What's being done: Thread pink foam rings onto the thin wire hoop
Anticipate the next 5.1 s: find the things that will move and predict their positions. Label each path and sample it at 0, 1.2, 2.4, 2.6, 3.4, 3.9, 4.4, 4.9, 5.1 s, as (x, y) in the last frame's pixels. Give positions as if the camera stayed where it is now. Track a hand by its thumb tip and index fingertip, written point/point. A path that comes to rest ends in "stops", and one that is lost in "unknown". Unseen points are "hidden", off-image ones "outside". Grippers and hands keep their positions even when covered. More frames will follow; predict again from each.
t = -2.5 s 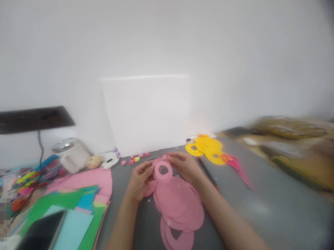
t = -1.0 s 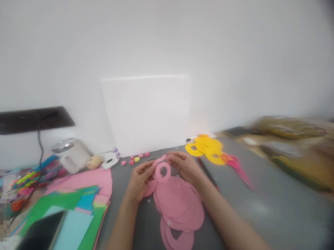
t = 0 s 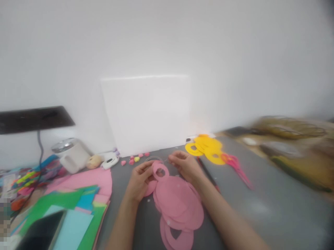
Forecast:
right hand: (170, 157)/(173, 158) (168, 159)/(168, 157) (168, 159)/(167, 157) (166, 161)/(169, 161) (168, 159)/(166, 157) (165, 161)/(164, 159) (165, 163)/(166, 162) (166, 161)/(164, 159) (166, 162)/(166, 161)

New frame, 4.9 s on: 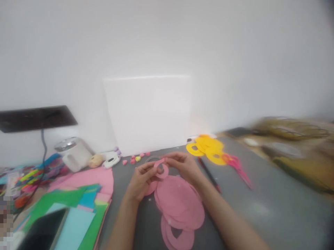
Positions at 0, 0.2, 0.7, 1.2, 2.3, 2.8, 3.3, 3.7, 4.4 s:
left hand: (158, 168)/(160, 164) (159, 169)/(161, 164) (159, 169)/(161, 164) (160, 170)/(161, 164) (162, 172)/(163, 166) (163, 174)/(163, 166) (162, 171)/(162, 167) (163, 172)/(160, 168) (161, 169)/(164, 169)
right hand: (167, 160)/(165, 159) (167, 161)/(167, 160) (166, 161)/(167, 161) (166, 162)/(166, 162) (164, 165)/(166, 164) (164, 163)/(165, 164) (163, 167)/(165, 166) (164, 166)/(166, 167) (164, 168)/(163, 166)

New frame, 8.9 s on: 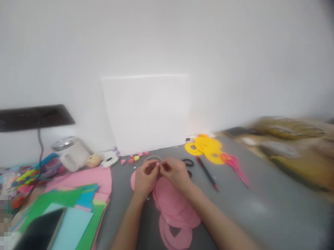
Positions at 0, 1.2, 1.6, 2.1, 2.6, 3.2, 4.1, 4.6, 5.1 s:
black-handled scissors: (188, 165) (188, 165) (188, 165) (188, 165) (188, 165) (188, 165) (188, 165) (188, 165) (179, 165)
right hand: (162, 166)/(161, 170) (162, 164)/(160, 166) (162, 164)/(162, 167) (163, 165)/(162, 168) (162, 166)/(160, 169) (163, 166)/(162, 168) (165, 163)/(162, 164) (175, 162)/(170, 161) (187, 168)/(182, 167)

